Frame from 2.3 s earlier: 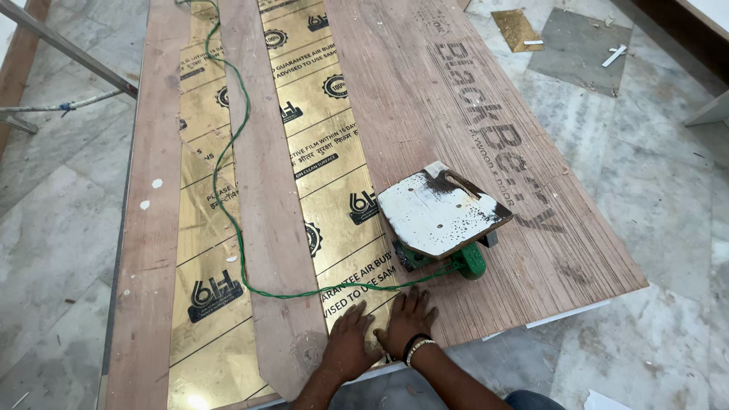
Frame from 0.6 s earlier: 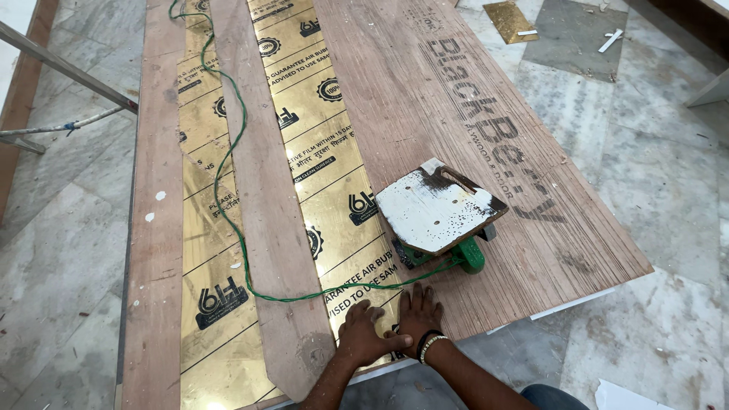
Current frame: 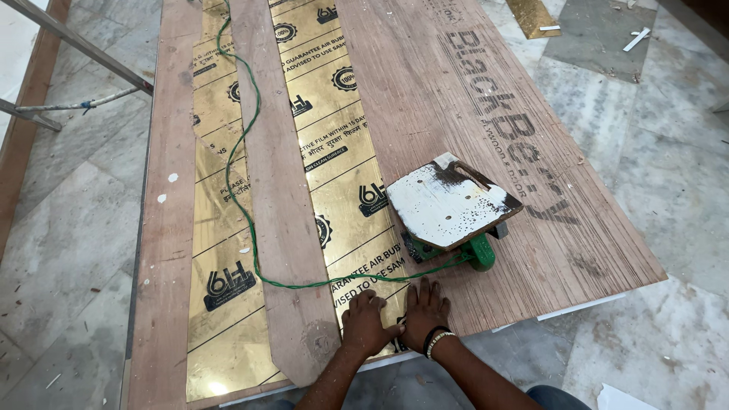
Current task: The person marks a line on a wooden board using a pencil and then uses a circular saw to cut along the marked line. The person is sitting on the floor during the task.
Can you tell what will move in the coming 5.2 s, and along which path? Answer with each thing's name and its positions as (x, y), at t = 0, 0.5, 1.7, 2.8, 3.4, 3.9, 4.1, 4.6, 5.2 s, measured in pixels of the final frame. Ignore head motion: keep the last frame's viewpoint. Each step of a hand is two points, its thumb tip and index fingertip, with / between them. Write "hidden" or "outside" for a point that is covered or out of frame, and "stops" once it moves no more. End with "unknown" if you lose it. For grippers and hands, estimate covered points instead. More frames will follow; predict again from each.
long plywood strip: (279, 188) (279, 188) (279, 188) (288, 254) (290, 275) (288, 262) (283, 246) (281, 219) (280, 216)
left hand: (401, 332)/(381, 304) (380, 288)/(362, 291) (405, 338)/(377, 306) (345, 279)/(322, 273) (355, 295)/(316, 282) (376, 309)/(338, 283) stops
right hand: (400, 329)/(415, 284) (405, 338)/(420, 288) (400, 332)/(418, 285) (411, 337)/(419, 285) (427, 334)/(433, 301) (430, 355)/(433, 288) (424, 355)/(431, 286) stops

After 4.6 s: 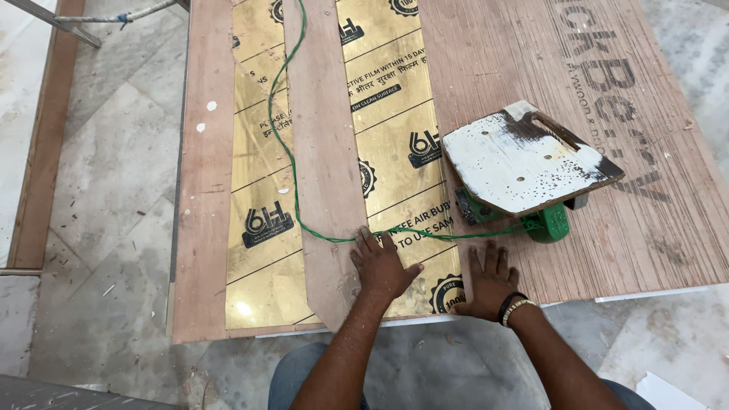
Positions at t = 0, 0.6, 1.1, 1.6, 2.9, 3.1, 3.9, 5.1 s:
long plywood strip: (325, 159) (323, 155) (323, 153) (323, 154) (311, 155) (311, 154) (339, 158) (391, 223)
left hand: (421, 268)/(380, 233) (418, 265)/(380, 233) (416, 264)/(380, 233) (418, 265)/(380, 232) (399, 259)/(377, 246) (349, 235)/(325, 230) (367, 265)/(308, 247) (395, 281)/(350, 227)
right hand: (455, 314)/(475, 248) (456, 312)/(475, 248) (454, 311)/(474, 248) (455, 310)/(474, 249) (449, 303)/(473, 246) (438, 292)/(467, 241) (427, 245)/(457, 227) (438, 306)/(440, 298)

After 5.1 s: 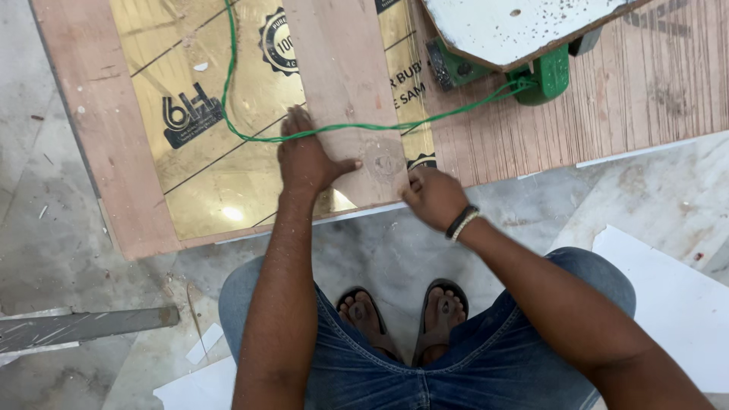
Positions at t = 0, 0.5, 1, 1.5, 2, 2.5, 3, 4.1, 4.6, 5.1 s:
long plywood strip: (347, 97) (336, 106) (319, 118) (323, 127) (316, 135) (328, 135) (323, 118) (300, 38) outside outside
left hand: (358, 168)/(296, 108) (356, 170)/(291, 112) (332, 173)/(274, 120) (335, 170)/(275, 120) (324, 171)/(266, 121) (330, 172)/(270, 122) (331, 172)/(272, 121) (329, 176)/(270, 130) (329, 181)/(271, 134) (328, 193)/(274, 156)
right hand: (407, 190)/(410, 181) (394, 209)/(394, 182) (373, 234)/(383, 186) (374, 221)/(379, 186) (363, 236)/(370, 185) (373, 209)/(379, 193) (372, 191)/(384, 196) (364, 190)/(388, 193) (358, 202)/(379, 208) (359, 204)/(379, 217)

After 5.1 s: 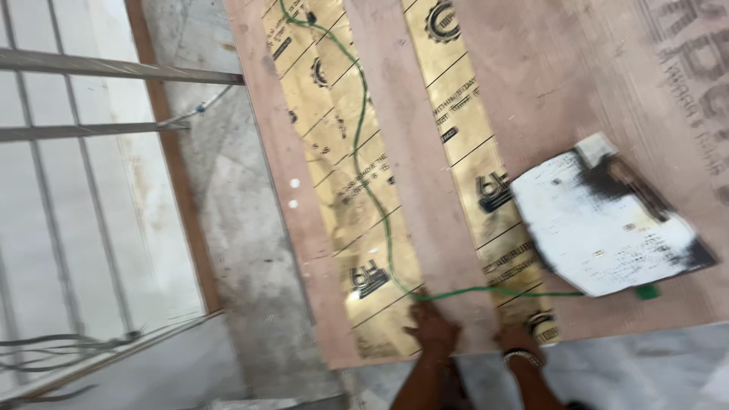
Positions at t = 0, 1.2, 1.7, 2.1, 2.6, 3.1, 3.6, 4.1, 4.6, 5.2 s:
long plywood strip: (424, 177) (481, 309) stops
green circular saw with white base plate: (604, 222) (604, 222) (604, 222) (607, 229) (626, 250) (611, 333) (574, 369) (560, 372) (545, 371) (542, 361)
green twisted power cord: (387, 233) (387, 278) (406, 314) (435, 360) (465, 371) (469, 373) (477, 373) (484, 393) (517, 397) (510, 387)
left hand: (464, 325)/(421, 296) (520, 386)/(495, 351) outside/(507, 367) outside outside outside outside outside outside outside
right hand: (489, 330)/(507, 338) (488, 310)/(497, 325) (582, 331)/(585, 338) (660, 255)/(631, 247) (670, 239)/(660, 244) (629, 396)/(626, 367) outside outside outside outside

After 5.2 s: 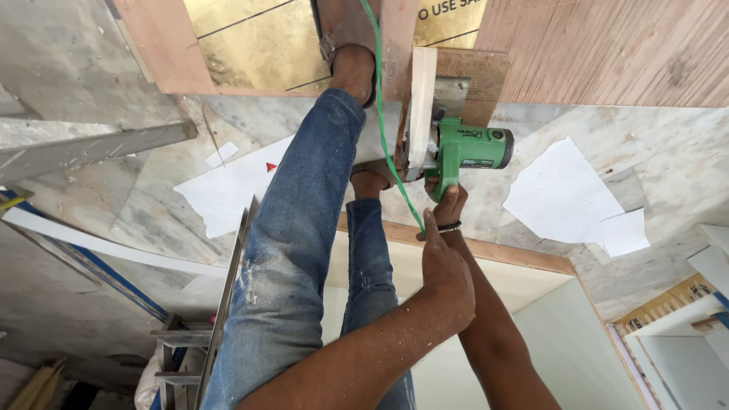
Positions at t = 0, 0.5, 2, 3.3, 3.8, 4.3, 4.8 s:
green circular saw with white base plate: (453, 131) (460, 125) (472, 95) (484, 76) (486, 68) (490, 55) (499, 47)
green twisted power cord: (383, 142) (377, 142) (370, 134) (368, 134) (367, 133) stops
left hand: (431, 303)/(436, 264) (440, 299)/(440, 260) (448, 287)/(469, 201) (452, 270)/(467, 195) (458, 281)/(467, 194) (464, 279)/(468, 192) (468, 279)/(472, 191)
right hand: (456, 190)/(433, 182) (459, 180)/(435, 175) (466, 159)/(440, 154) (474, 139)/(446, 134) (479, 130)/(450, 127) (484, 118)/(452, 115) (489, 109)/(455, 106)

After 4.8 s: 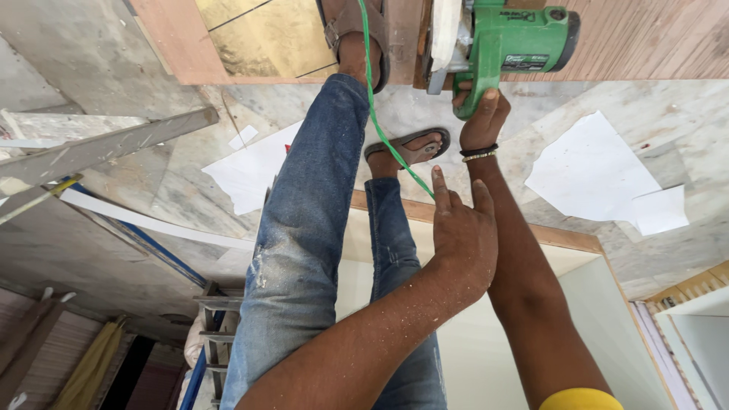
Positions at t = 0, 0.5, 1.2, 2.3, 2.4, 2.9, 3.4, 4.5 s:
green circular saw with white base plate: (492, 40) (496, 31) (497, 30) (494, 22) (492, 23) (489, 17) (490, 12) outside
green twisted power cord: (374, 118) (371, 117) (369, 120) (369, 117) (368, 118) (370, 117) (371, 117) (374, 103)
left hand: (466, 265)/(473, 179) (463, 251)/(471, 178) (460, 242)/(468, 179) (458, 241)/(463, 178) (457, 238)/(462, 179) (460, 242)/(462, 181) (465, 240)/(464, 186) (473, 231)/(473, 177)
right hand: (496, 91)/(464, 87) (500, 78)/(466, 75) (507, 58)/(471, 57) (518, 34)/(477, 33) (518, 33)/(477, 31) (523, 17)/(480, 18) (526, 8)/(483, 12) outside

